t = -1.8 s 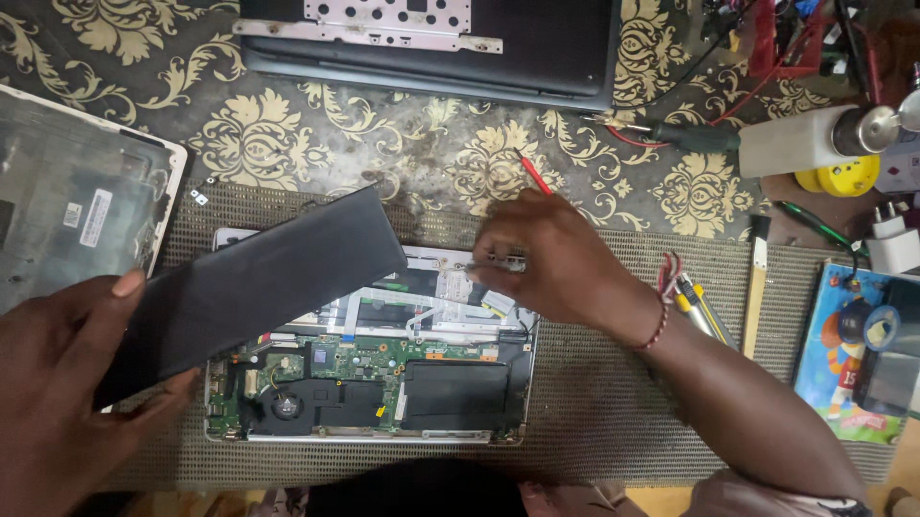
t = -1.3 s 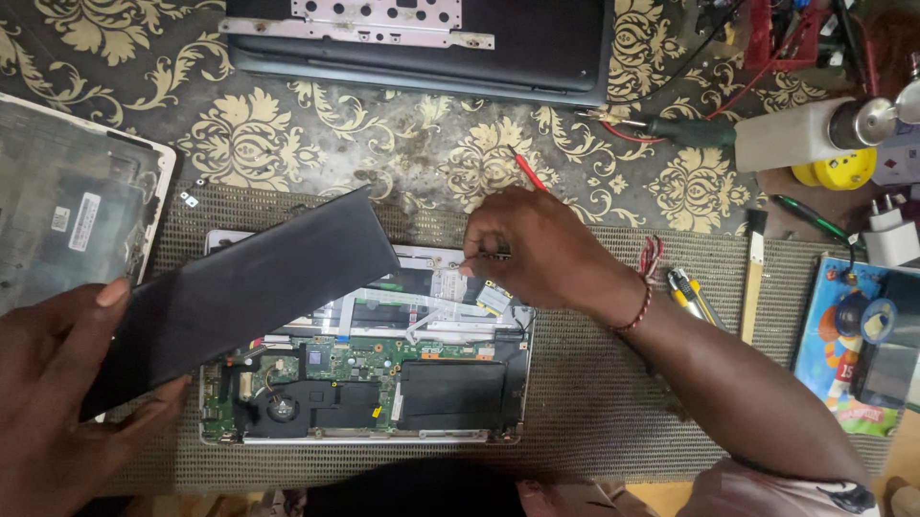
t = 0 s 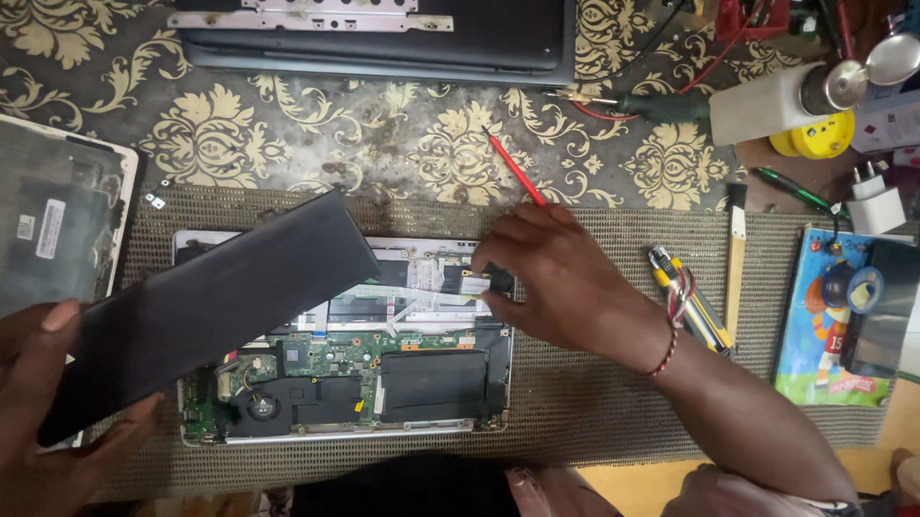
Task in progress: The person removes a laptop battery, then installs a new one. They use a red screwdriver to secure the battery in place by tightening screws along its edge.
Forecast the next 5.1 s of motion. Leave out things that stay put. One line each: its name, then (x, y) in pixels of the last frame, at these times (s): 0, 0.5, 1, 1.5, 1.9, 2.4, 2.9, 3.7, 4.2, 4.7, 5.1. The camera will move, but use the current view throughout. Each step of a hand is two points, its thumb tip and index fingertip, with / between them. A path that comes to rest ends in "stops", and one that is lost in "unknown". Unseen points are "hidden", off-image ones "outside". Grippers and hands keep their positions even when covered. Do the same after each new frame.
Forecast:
flat black laptop battery: (206, 312) (219, 309) (333, 299) (349, 293) (348, 292) (352, 296) (350, 285) (321, 288) (327, 294) (315, 293) (318, 289)
left hand: (143, 387)/(60, 310) (153, 385)/(82, 295) (257, 364)/(264, 268) (279, 358)/(304, 253) (278, 352)/(299, 254) (266, 340)/(288, 257) (137, 321)/(113, 237) (122, 341)/(103, 302) (92, 349)/(105, 298) (100, 343)/(106, 294) (134, 333)/(123, 278)
right hand: (483, 296)/(486, 278) (496, 286)/(492, 261) (535, 284)/(545, 262) (502, 262)/(496, 244) (467, 285)/(453, 257) (457, 301)/(436, 272) (448, 307)/(427, 275) (240, 347)/(183, 278) (241, 343)/(181, 282) (219, 343)/(172, 285) (222, 341)/(182, 283)

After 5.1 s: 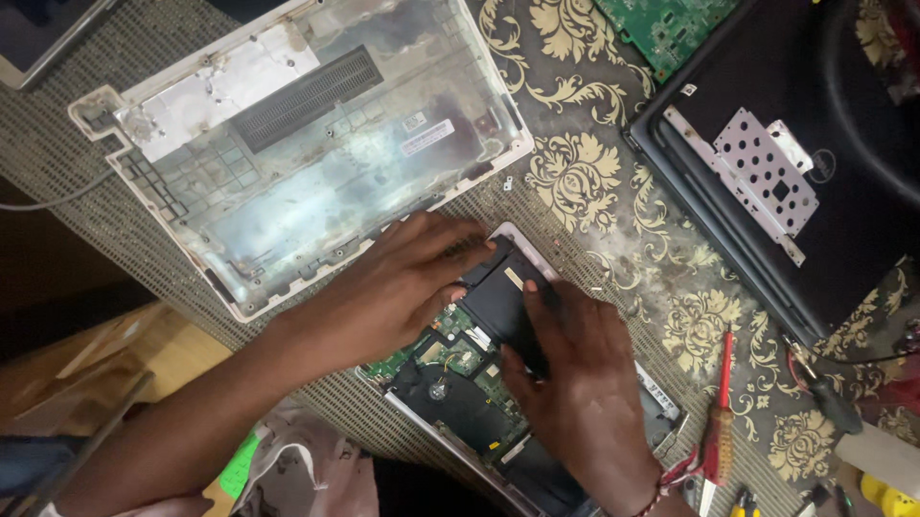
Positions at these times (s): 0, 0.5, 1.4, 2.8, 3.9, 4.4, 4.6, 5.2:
flat black laptop battery: (546, 339) (548, 340) (571, 357) stops
small white wireless card on a black wire: hidden hidden hidden (660, 403) (660, 403) (660, 403) (657, 406) (636, 425)
left hand: (467, 293)/(495, 248) (444, 279)/(506, 250) (491, 257)/(530, 223) (535, 390)/(583, 348) (576, 434)/(619, 404) (587, 453)/(646, 428) (586, 456)/(644, 427) (594, 458)/(645, 428)
right hand: (503, 344)/(530, 288) (511, 355)/(531, 294) (529, 263)/(540, 259) (687, 484)/(694, 454) outside/(793, 486) (738, 494)/(756, 472) (727, 471)/(748, 439) (708, 484)/(726, 458)

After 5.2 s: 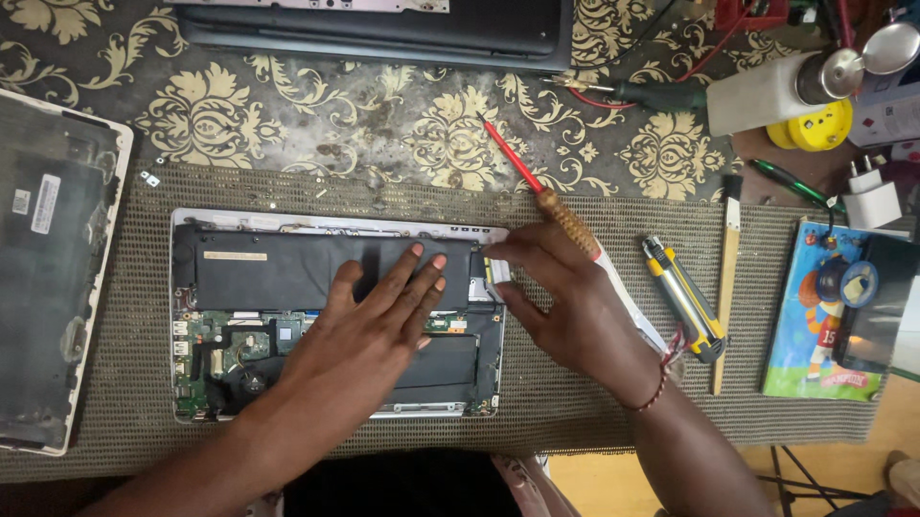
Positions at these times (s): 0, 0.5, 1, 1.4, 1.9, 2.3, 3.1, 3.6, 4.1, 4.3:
small white wireless card on a black wire: (497, 270) (488, 285) (528, 251) (524, 248) (525, 240) (521, 247) (525, 263) stops
left hand: (414, 340)/(436, 280) (345, 320)/(435, 287) (300, 355)/(381, 288) (325, 331)/(427, 278) (417, 319)/(445, 254) (408, 314)/(444, 256) (355, 335)/(363, 249) (403, 317)/(406, 253) (398, 312)/(408, 251) (396, 316)/(407, 254)
right hand: (497, 287)/(488, 253) (480, 303)/(474, 267) (525, 270)/(532, 247) (530, 268)/(516, 234) (501, 243)/(486, 223) (491, 238)/(479, 227) (490, 249)/(475, 237) (505, 236)/(486, 221) (504, 245)/(486, 231) (501, 243)/(484, 231)

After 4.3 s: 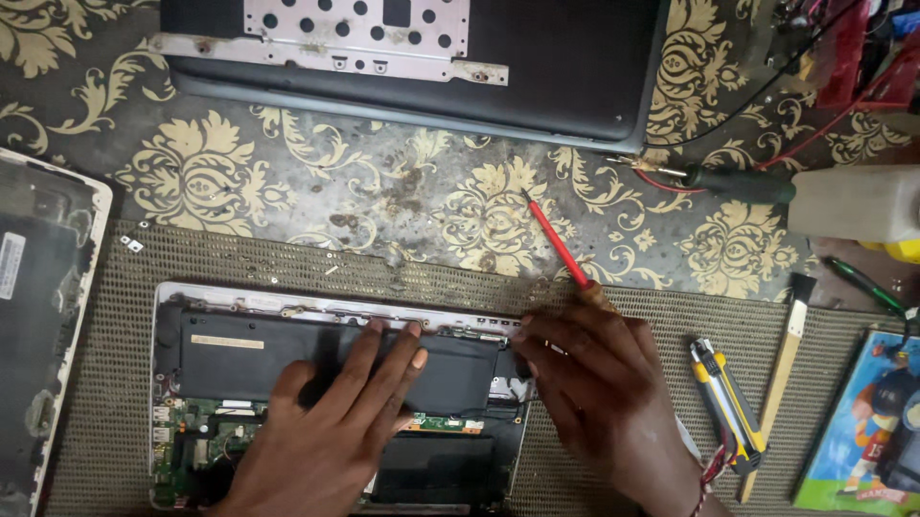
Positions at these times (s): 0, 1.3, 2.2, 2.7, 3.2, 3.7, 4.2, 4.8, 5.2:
red screwdriver: (585, 284) (585, 284) (585, 284) (585, 284) (585, 284) (587, 307) (593, 288) (615, 457) (578, 441)
left hand: (402, 419)/(421, 350) (444, 423)/(437, 360) (434, 427)/(443, 368) (382, 416)/(464, 352) (401, 413)/(493, 367) (424, 428)/(475, 370) (419, 423)/(450, 382) (412, 411)/(448, 364) (407, 413)/(444, 364)
right hand: (534, 361)/(516, 344) (508, 395)/(486, 370) (591, 363)/(574, 350) (640, 416)/(652, 389) (630, 438)/(662, 422) (652, 384)/(649, 373) (625, 379)/(614, 325) outside/(686, 494) (624, 500)/(658, 476)

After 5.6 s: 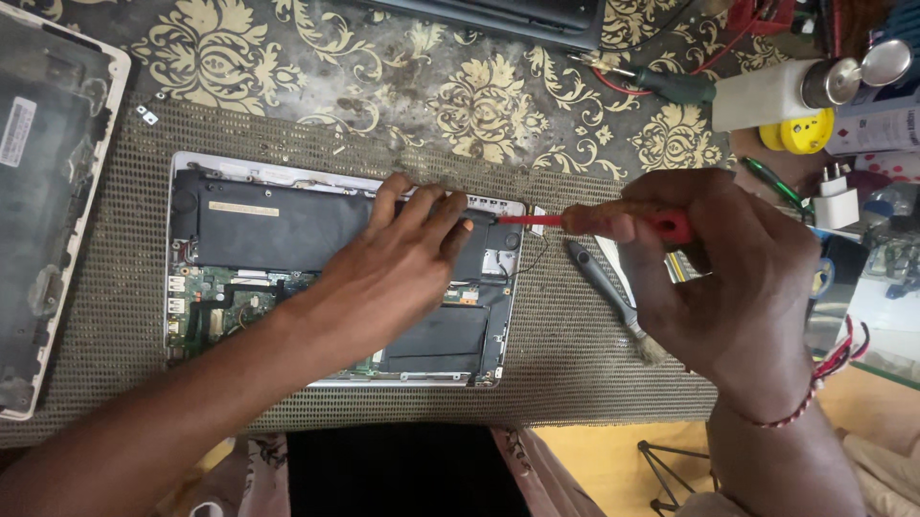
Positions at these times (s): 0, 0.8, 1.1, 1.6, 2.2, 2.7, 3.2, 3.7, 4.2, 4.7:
red screwdriver: (578, 221) (575, 223) (570, 220) (549, 223) (537, 219) (538, 218) (542, 222) (543, 212) stops
left hand: (418, 273)/(455, 223) (422, 262)/(451, 222) (417, 269)/(450, 225) (439, 254)/(447, 226) (434, 264)/(451, 230) (427, 271)/(450, 232) (435, 268)/(446, 237) (433, 265)/(446, 234) (448, 259)/(449, 238) (440, 262)/(446, 235)
right hand: (618, 202)/(638, 204) (602, 209)/(626, 207) (586, 224)/(606, 213) (559, 238)/(544, 209) (495, 267)/(547, 213) (529, 250)/(544, 217) (579, 235)/(518, 178) (570, 218)/(533, 181) (556, 220)/(539, 183) (590, 236)/(554, 186)

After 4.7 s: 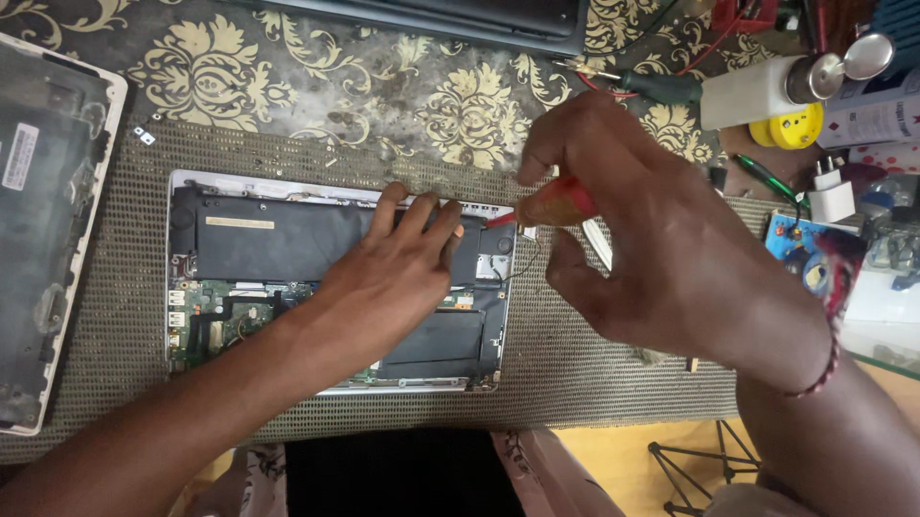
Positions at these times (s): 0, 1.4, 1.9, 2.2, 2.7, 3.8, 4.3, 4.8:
red screwdriver: (530, 211) (640, 185) (523, 231) (518, 234) (585, 219) (558, 219) (530, 241) (563, 208)
left hand: (433, 266)/(438, 240) (427, 269)/(438, 240) (422, 275)/(430, 257) (405, 273)/(433, 249) (409, 273)/(426, 258) (413, 271)/(430, 252) (430, 269)/(431, 251) (421, 278)/(429, 260)
right hand: (571, 236)/(530, 188) (669, 201)/(672, 129) (499, 231)/(495, 223) (491, 229)/(495, 230) (589, 198)/(614, 147) (549, 218)/(611, 182) (553, 265)/(518, 236) (586, 209)/(613, 158)

